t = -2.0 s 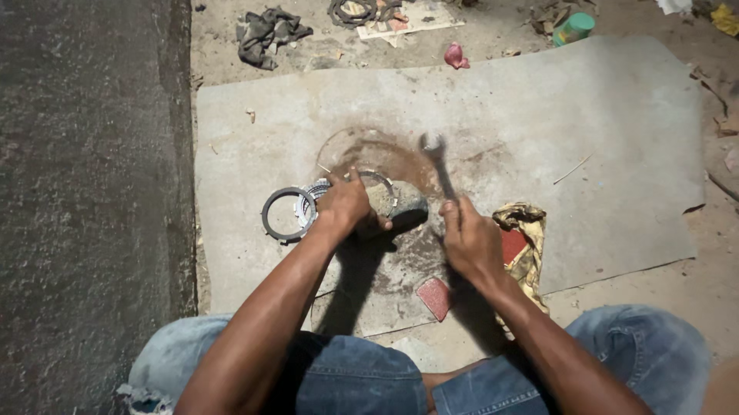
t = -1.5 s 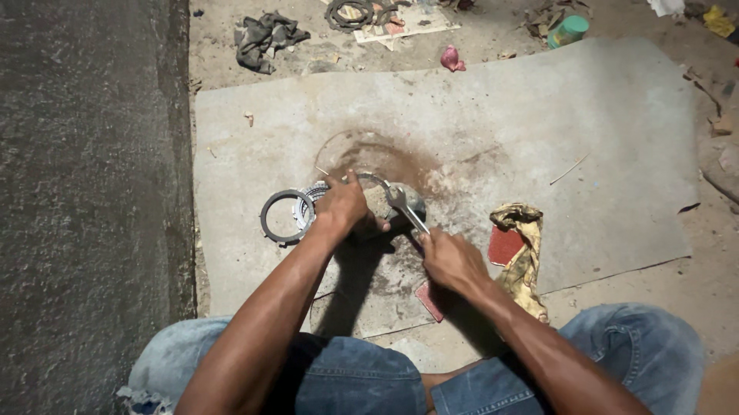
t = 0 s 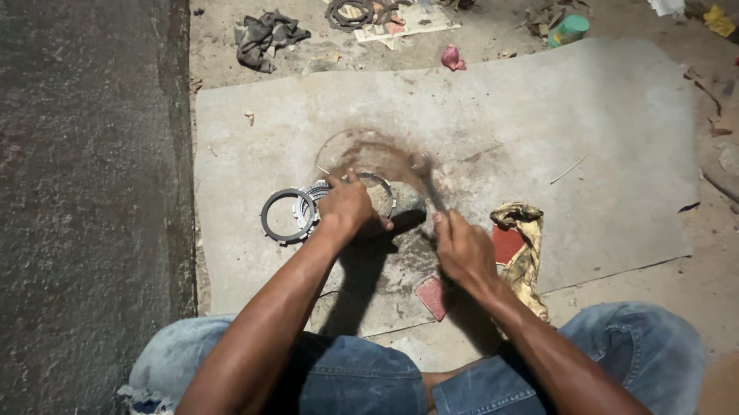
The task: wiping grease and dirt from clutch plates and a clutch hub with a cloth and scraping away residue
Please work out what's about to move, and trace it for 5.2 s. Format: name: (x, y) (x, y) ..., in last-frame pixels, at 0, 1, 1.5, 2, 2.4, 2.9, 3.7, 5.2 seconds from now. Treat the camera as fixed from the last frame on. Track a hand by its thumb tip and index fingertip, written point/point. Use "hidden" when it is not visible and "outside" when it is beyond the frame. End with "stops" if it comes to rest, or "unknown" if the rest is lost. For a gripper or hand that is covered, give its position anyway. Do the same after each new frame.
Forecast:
steel open-ended wrench: (435, 198) (417, 223) (467, 188) (413, 221) (417, 220) (427, 214) (422, 210) (445, 191)
left hand: (392, 227)/(343, 166) (369, 213)/(344, 159) (371, 208)/(343, 157) (380, 214)/(334, 160) (381, 218)/(336, 159) (380, 217)/(334, 160) (375, 212)/(336, 162) (383, 220)/(337, 164)
right hand: (440, 222)/(439, 236) (430, 242)/(434, 242) (451, 220)/(451, 227) (431, 230)/(430, 234) (436, 228)/(439, 244) (441, 225)/(443, 239) (436, 225)/(437, 237) (448, 217)/(444, 237)

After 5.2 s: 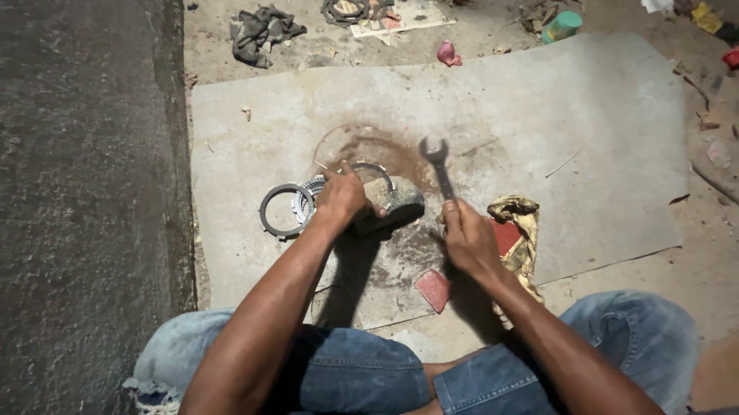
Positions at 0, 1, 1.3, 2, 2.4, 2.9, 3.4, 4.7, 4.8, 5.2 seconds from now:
steel open-ended wrench: (445, 183) (435, 188) (440, 188) (422, 212) (413, 215) (436, 185) (430, 203) (445, 193) (409, 221) (420, 212)
left hand: (383, 214)/(336, 160) (377, 203)/(336, 161) (372, 205)/(335, 162) (382, 214)/(338, 163) (380, 214)/(335, 165) (369, 200)/(336, 163) stops
right hand: (448, 209)/(444, 228) (439, 213)/(440, 234) (443, 211)/(444, 232) (427, 221)/(436, 246) (423, 228)/(435, 249) (432, 213)/(438, 234) (438, 210)/(443, 232) (439, 209)/(433, 221) (428, 227)/(427, 239) (431, 225)/(436, 239)

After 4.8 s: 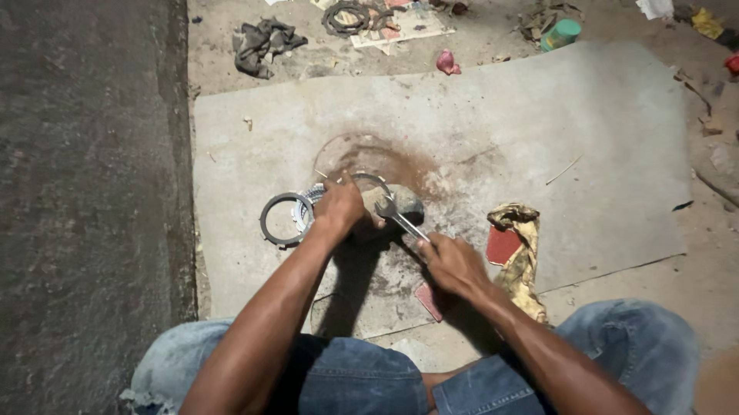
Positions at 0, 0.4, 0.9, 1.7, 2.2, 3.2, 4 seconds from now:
steel open-ended wrench: (409, 227) (419, 218) (451, 181) (438, 195) (414, 214) (417, 216) (433, 189)
left hand: (363, 204)/(337, 168) (364, 205)/(339, 168) (381, 223)/(339, 170) (366, 204)/(340, 170) (377, 216)/(342, 169) (379, 219)/(339, 170) (380, 221)/(339, 172)
right hand: (427, 234)/(426, 246) (430, 231)/(435, 245) (450, 210)/(443, 221) (434, 219)/(431, 219) (430, 226)/(434, 238) (428, 229)/(436, 247) (437, 214)/(437, 231)

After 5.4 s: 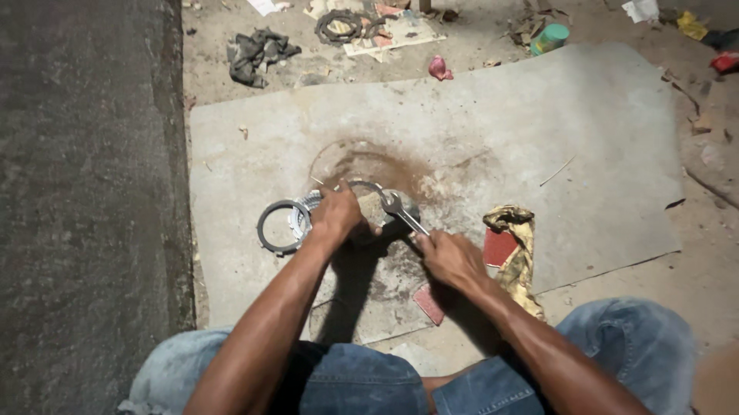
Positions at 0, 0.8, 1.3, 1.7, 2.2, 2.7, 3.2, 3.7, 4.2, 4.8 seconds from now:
steel open-ended wrench: (412, 222) (428, 200) (409, 225) (424, 206) (409, 220) (417, 212) (416, 209) (410, 227) (430, 205) (428, 211)
dark toothed clutch plate ring: (360, 207) (361, 209) (360, 211) (361, 208) (358, 209) (360, 208) (359, 207) (361, 210) (361, 209) (363, 191)
left hand: (358, 212)/(338, 179) (365, 216)/(334, 181) (364, 218)/(336, 181) (366, 217)/(335, 177) (367, 213)/(335, 176) (358, 210)/(336, 179) (373, 225)/(334, 179) (373, 227)/(335, 181) (366, 215)/(336, 180) (352, 216)/(359, 158)
right hand: (422, 234)/(433, 253) (430, 222)/(434, 243) (422, 237)/(436, 256) (430, 224)/(434, 245) (419, 235)/(432, 254) (423, 234)/(431, 255) (426, 225)/(430, 246) (420, 240)/(432, 262) (431, 228)/(430, 245) (431, 225)/(439, 230)

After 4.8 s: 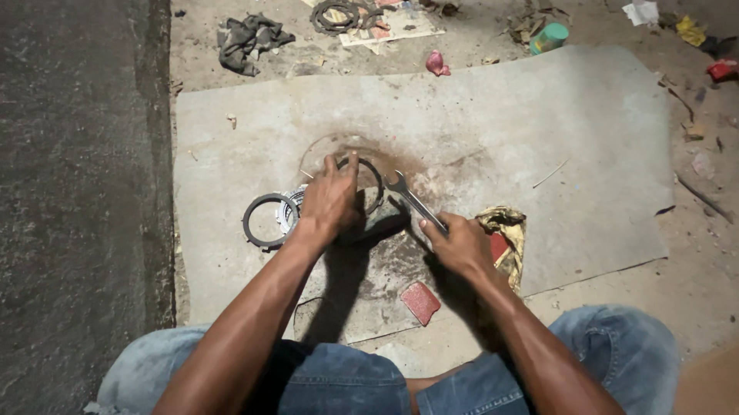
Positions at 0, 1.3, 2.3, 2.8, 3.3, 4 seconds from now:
left hand: (343, 212)/(351, 152) (362, 221)/(339, 165) (380, 229)/(337, 167) (382, 226)/(337, 167) (382, 233)/(335, 168) (381, 234)/(334, 169)
right hand: (424, 223)/(432, 228) (427, 227)/(427, 239) (434, 221)/(439, 241) (422, 230)/(432, 251) stops

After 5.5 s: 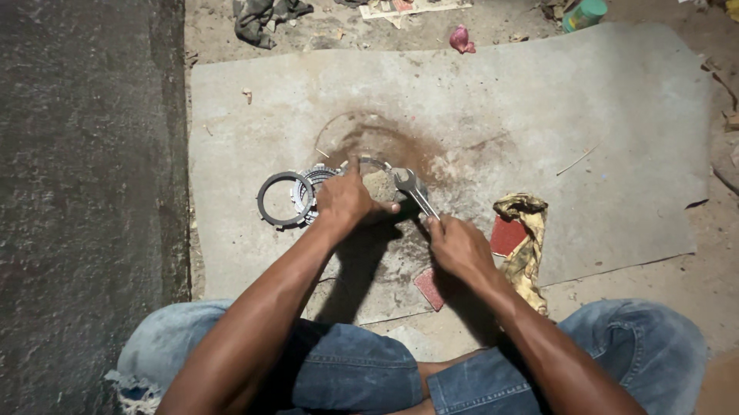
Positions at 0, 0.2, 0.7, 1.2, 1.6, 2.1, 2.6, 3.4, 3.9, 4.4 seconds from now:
steel open-ended wrench: (423, 202) (422, 203) (420, 204) (434, 185) (433, 188) (429, 192) (418, 208) (427, 202) (427, 206) (437, 202)
left hand: (397, 212)/(347, 150) (388, 216)/(348, 152) (382, 206)/(363, 150) (381, 210)/(359, 154) (390, 221)/(358, 155) (389, 222)/(357, 154) (389, 222)/(355, 153) (399, 211)/(350, 148) (394, 208)/(372, 153) (382, 191)/(365, 189)
right hand: (432, 218)/(439, 238) (430, 217)/(440, 239) (433, 215)/(440, 237) (441, 206)/(441, 227) (432, 212)/(437, 234) (435, 209)/(440, 230) (429, 218)/(436, 238) (437, 217)/(441, 229) (437, 222)/(446, 225) (445, 217)/(451, 221)

